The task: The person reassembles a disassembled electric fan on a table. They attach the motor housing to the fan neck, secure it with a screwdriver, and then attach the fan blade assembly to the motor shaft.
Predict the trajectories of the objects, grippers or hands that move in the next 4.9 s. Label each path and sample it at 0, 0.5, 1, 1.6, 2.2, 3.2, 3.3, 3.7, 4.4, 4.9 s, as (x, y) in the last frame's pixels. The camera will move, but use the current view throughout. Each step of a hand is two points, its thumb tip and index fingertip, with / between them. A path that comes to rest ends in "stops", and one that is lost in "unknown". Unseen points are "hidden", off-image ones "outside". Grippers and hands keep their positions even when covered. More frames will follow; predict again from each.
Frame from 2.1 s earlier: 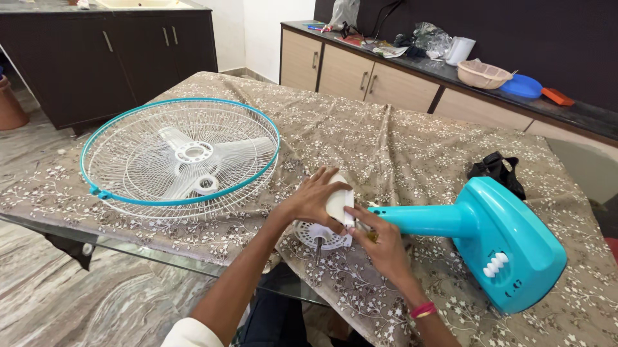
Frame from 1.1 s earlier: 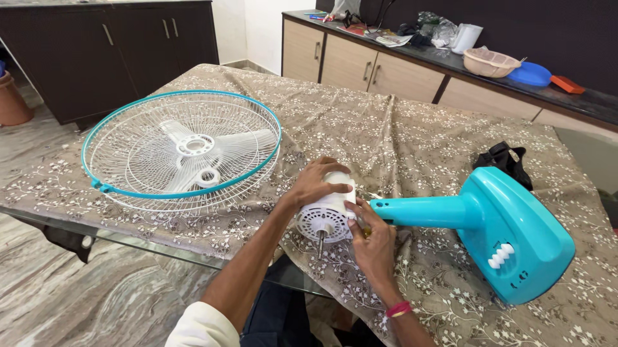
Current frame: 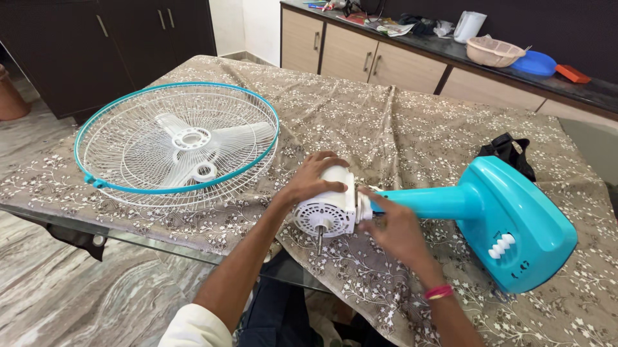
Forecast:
yellow-handled screwdriver: (378, 193) (387, 174) (384, 174) (421, 160) (407, 196) hidden hidden hidden hidden (406, 205)
small white plastic knob: hidden hidden hidden (394, 164) (382, 188) (386, 186) (385, 186) (389, 186) (386, 192) (387, 193)
left hand: (342, 193)/(345, 167) (342, 191)/(343, 168) (342, 198)/(343, 171) (345, 198)/(343, 171) (366, 227)/(370, 196) (368, 225)/(372, 188) (368, 226)/(373, 185) (363, 230)/(367, 200) (366, 228)/(373, 185) (365, 229)/(373, 186)
right hand: (361, 225)/(362, 190) (379, 186)/(373, 176) (378, 189)/(383, 181) (398, 161)/(388, 157) (389, 186)/(396, 187) (386, 191)/(399, 194) (385, 189)/(399, 192) (387, 189)/(404, 193) (385, 200)/(396, 186) (377, 206)/(385, 188)

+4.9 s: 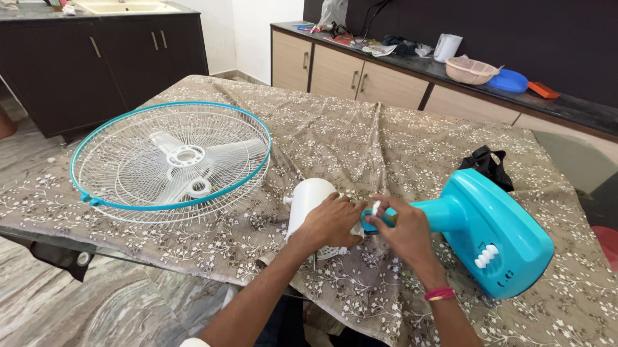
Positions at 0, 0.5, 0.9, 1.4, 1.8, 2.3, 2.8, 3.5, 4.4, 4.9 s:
yellow-handled screwdriver: (394, 219) (403, 221) (410, 220) (404, 222) (425, 217) (398, 221) (406, 217) (397, 225) hidden hidden
left hand: (356, 244)/(362, 202) (356, 244)/(361, 206) (355, 245)/(374, 195) (357, 243)/(370, 190) (354, 243)/(375, 208) (355, 244)/(379, 206) (354, 241)/(376, 207) (351, 243)/(373, 206) stops
right hand: (366, 220)/(373, 203) (381, 212)/(385, 192) (391, 206)/(395, 197) (379, 216)/(388, 190) (411, 201)/(409, 205) (377, 215)/(375, 190) (372, 217)/(389, 197) (373, 217)/(378, 211) (364, 211)/(382, 210) (378, 215)/(376, 197)

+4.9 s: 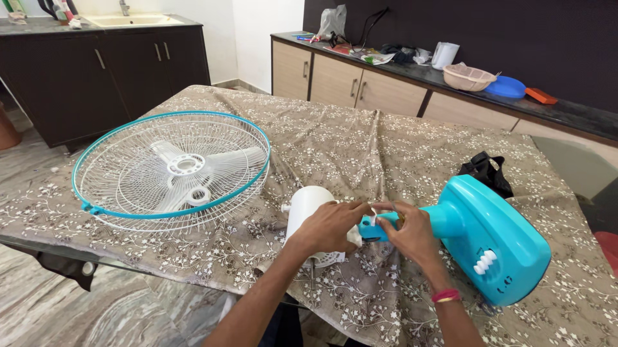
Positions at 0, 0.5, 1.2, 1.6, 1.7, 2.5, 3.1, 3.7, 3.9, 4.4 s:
yellow-handled screwdriver: hidden hidden (398, 214) (393, 207) (387, 206) (399, 208) (402, 214) (406, 212) (406, 210) (401, 215)
left hand: (352, 249)/(369, 212) (350, 250)/(369, 214) (350, 250)/(371, 216) (349, 251)/(373, 214) (350, 248)/(367, 218) (351, 248)/(373, 213) (348, 252)/(370, 215) (351, 249)/(364, 218) (348, 248)/(360, 228) (347, 252)/(365, 214)
right hand: (376, 221)/(374, 203) (363, 219)/(376, 206) (386, 229)/(367, 209) (373, 225)/(374, 211) (362, 223)/(381, 219) (369, 224)/(379, 207) (380, 221)/(377, 198) (386, 214)/(383, 199) (388, 214)/(383, 202) (379, 225)/(371, 199)

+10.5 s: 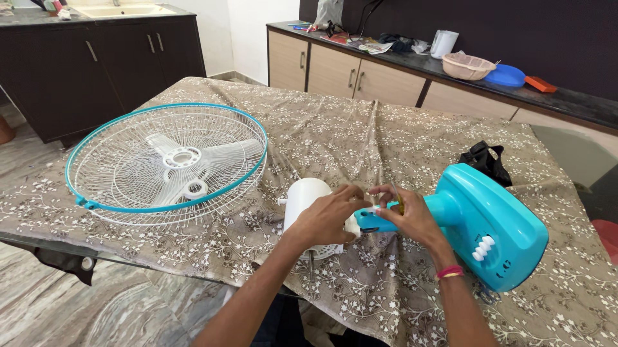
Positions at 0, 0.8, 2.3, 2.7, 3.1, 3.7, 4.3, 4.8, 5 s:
yellow-handled screwdriver: (401, 204) (398, 201) (410, 264) stops
left hand: (352, 239)/(370, 202) (352, 237)/(369, 204) (350, 239)/(365, 193) (351, 228)/(343, 220) stops
right hand: (379, 213)/(372, 194) (372, 211)/(379, 207) (394, 224)/(390, 219) (377, 211)/(362, 205) (367, 213)/(365, 192) (370, 218)/(370, 204) (372, 215)/(367, 206) (378, 217)/(362, 206) (379, 210)/(364, 207)

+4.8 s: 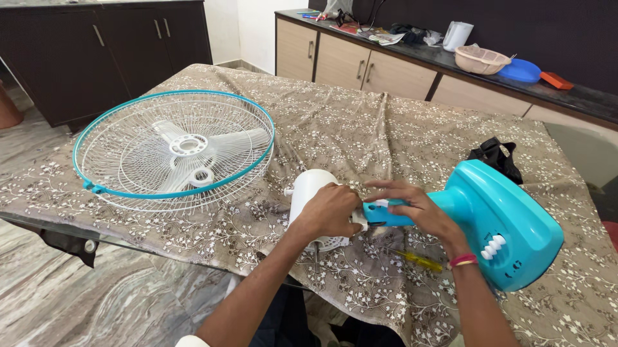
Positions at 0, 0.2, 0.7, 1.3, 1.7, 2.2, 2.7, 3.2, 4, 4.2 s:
right hand: (387, 212)/(370, 200) (387, 205)/(372, 201) (386, 194)/(376, 189) (379, 212)/(373, 201) (372, 208)/(370, 188) (381, 213)/(375, 199) (394, 200)/(377, 196) (377, 208)/(377, 196) (379, 207)/(371, 201) (388, 202)/(372, 200)

